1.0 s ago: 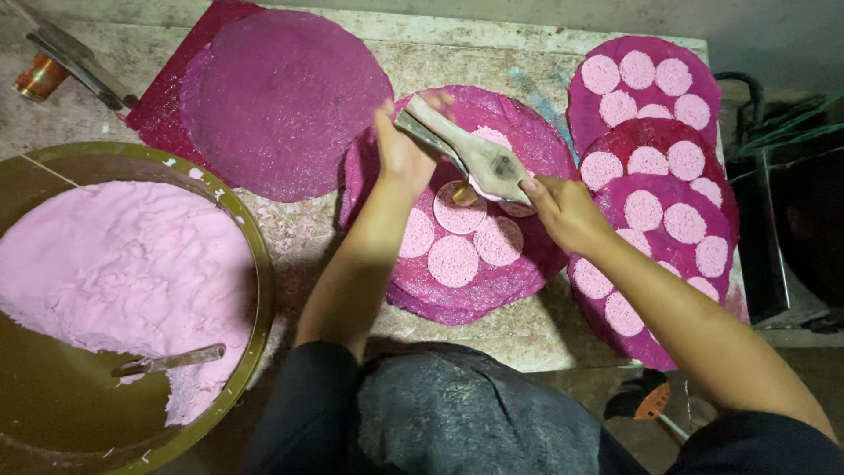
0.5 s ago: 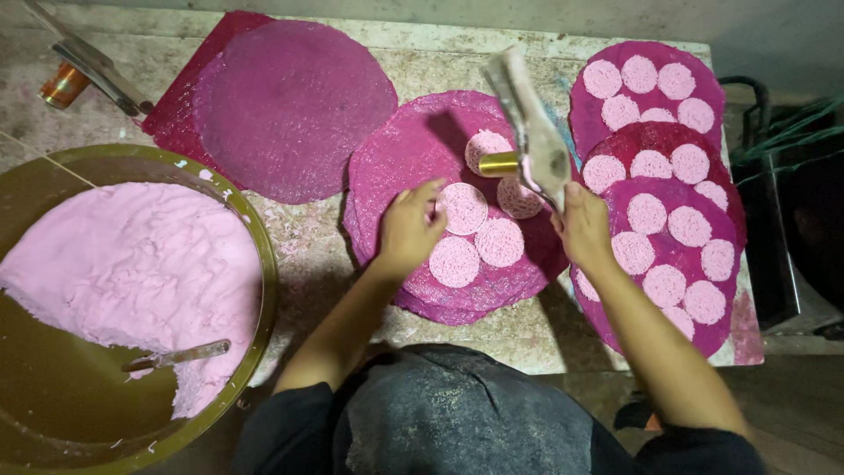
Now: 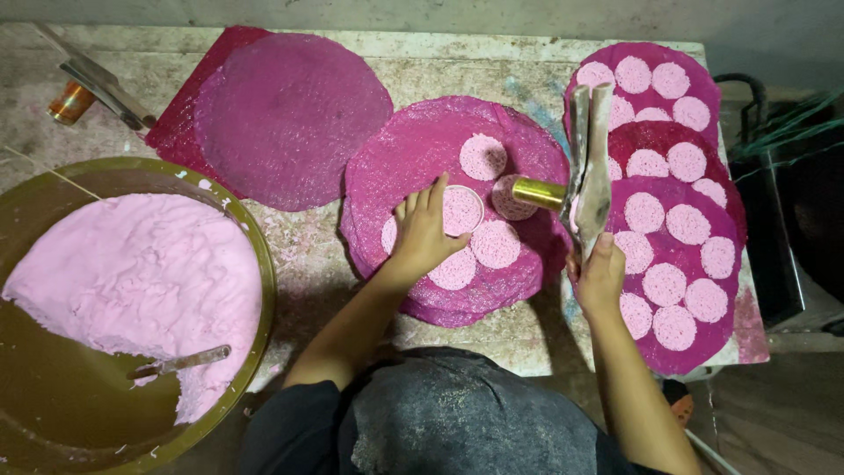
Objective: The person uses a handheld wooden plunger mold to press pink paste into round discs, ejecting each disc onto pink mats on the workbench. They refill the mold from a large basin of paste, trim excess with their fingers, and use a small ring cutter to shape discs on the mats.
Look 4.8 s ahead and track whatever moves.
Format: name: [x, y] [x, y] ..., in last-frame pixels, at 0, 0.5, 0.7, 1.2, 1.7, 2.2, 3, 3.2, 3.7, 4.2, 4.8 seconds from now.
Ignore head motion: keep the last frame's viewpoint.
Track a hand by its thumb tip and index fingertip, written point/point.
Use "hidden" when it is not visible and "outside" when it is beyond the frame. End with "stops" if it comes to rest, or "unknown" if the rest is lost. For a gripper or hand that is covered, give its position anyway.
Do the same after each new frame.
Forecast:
wooden plunger mold with brass nozzle: [583, 182] [598, 190] [539, 187] outside [134, 453] outside outside outside [44, 374] outside outside
small white ring cutter: [458, 211] [450, 191] [400, 182] [394, 172] stops
flat metal spatula: [182, 362] [182, 362] [182, 362] [182, 362] [158, 367] [133, 373] [223, 339] [214, 342] [153, 349] [81, 358] [109, 296]
left hand: [469, 239]/[439, 173] [459, 221]/[421, 154] [437, 217]/[397, 138] [342, 432]/[365, 391] [107, 470]/[139, 450] outside outside outside [96, 365]/[27, 333] [20, 348]/outside [18, 335]/outside
right hand: [611, 234]/[575, 254] [618, 250]/[583, 265] [556, 258]/[547, 261] outside/[403, 418] [217, 371]/[212, 355] [138, 386]/[118, 362] [233, 352]/[214, 347] [226, 344]/[201, 342] [91, 376]/[63, 361] [102, 371]/[36, 357] [116, 310]/[107, 293]

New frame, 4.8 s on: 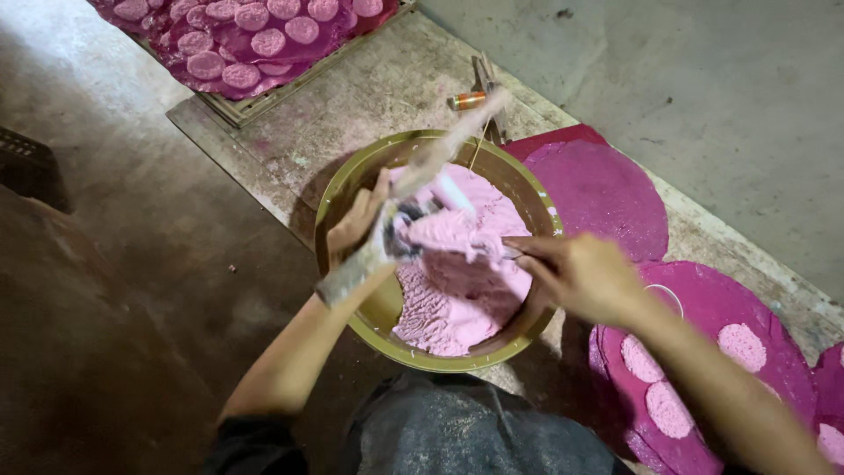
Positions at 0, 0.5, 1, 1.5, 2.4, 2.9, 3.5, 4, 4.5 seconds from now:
wooden plunger mold with brass nozzle: [402, 214] [399, 239] [398, 236] [394, 221] [369, 180] [533, 308] [654, 449] [778, 447] outside
small white ring cutter: [661, 306] [661, 306] [661, 306] [661, 306] [661, 306] [661, 306] [661, 306] [661, 306] [650, 347]
flat metal spatula: [494, 249] [460, 258] [455, 255] [468, 247] [438, 275] [439, 293] [441, 314] stops
left hand: [413, 225]/[387, 176] [414, 260]/[416, 241] [414, 260]/[409, 218] [398, 235]/[391, 196] [379, 204]/[341, 159] [496, 355]/[519, 334] [622, 461]/[669, 444] [698, 359]/[712, 320] [636, 360]/[628, 305]
right hand: [515, 266]/[504, 249] [505, 282]/[503, 266] [500, 282]/[491, 264] [501, 268]/[493, 248] [451, 288]/[437, 258] [625, 275]/[576, 212] outside/[732, 457] outside outside

